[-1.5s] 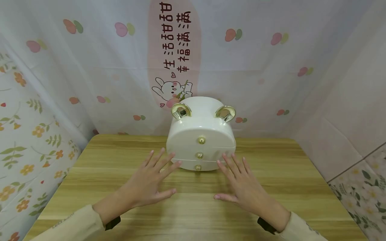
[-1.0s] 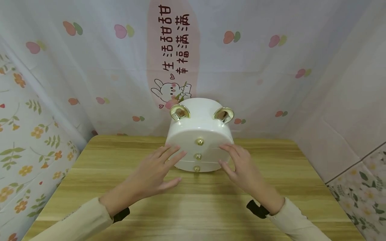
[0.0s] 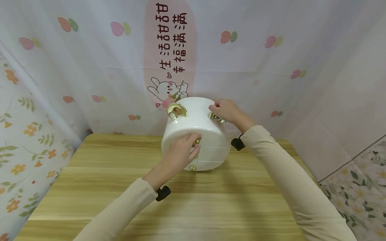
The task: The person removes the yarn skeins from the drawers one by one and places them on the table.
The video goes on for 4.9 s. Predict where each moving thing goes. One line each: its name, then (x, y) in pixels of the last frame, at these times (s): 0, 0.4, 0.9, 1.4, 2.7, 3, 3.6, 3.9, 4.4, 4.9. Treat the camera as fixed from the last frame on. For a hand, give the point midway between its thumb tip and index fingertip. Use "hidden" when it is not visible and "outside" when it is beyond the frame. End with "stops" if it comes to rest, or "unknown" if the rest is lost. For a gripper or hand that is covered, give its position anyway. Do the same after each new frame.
white arched drawer with gold knob: (196, 139) (196, 139) (197, 139) (197, 140) (195, 152) stops
left hand: (202, 143) (203, 142) (203, 143) (203, 143) (202, 169) (202, 171) (194, 154) (183, 135) (190, 140) (192, 146)

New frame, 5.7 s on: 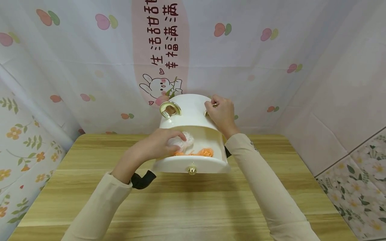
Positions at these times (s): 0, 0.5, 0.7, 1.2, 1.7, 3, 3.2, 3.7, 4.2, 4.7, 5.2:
white yarn skein: (180, 142) (171, 136) (161, 135) (129, 150) (130, 174) (132, 180) stops
left hand: (184, 146) (173, 137) (161, 135) (129, 150) (130, 173) (131, 174) (134, 166) (170, 147) (190, 148) (187, 156) (185, 155)

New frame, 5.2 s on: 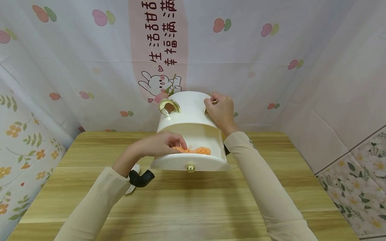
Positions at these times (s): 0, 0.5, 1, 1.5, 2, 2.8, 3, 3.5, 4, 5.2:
orange yarn skein: (191, 151) (184, 143) (156, 137) (116, 152) (116, 168) (111, 178) (113, 180) (115, 176) stops
left hand: (185, 153) (179, 142) (149, 138) (112, 153) (113, 172) (106, 176) (112, 180) (112, 182) (115, 175) (188, 173)

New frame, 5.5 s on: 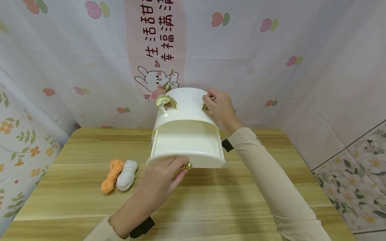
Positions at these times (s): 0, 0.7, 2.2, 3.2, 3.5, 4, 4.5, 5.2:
white arched drawer with gold knob: (187, 151) (187, 144) (187, 132) stops
left hand: (190, 169) (191, 157) (187, 146) (190, 152) (190, 152) (190, 155) (190, 160) (189, 167)

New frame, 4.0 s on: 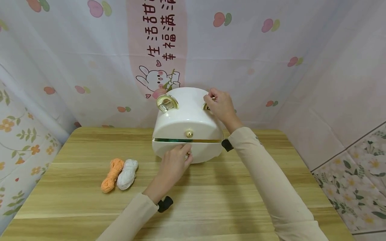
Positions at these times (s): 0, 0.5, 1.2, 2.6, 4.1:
white rectangular drawer with gold knob: (188, 149) (188, 151) (187, 154) (188, 163) (189, 168)
left hand: (191, 155) (191, 160) (190, 167) (189, 183) (182, 162)

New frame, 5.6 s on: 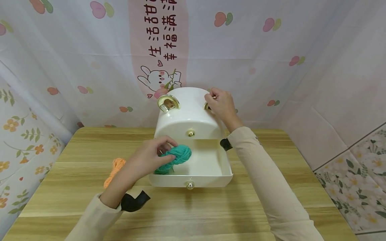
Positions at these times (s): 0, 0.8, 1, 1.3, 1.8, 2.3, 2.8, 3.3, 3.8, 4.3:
teal yarn skein: (176, 155) (113, 153) (102, 157) (92, 165) (99, 173) (105, 175) stops
left hand: (177, 153) (113, 147) (100, 152) (91, 161) (98, 169) (107, 174) (109, 172) (129, 156) (164, 153) (174, 160)

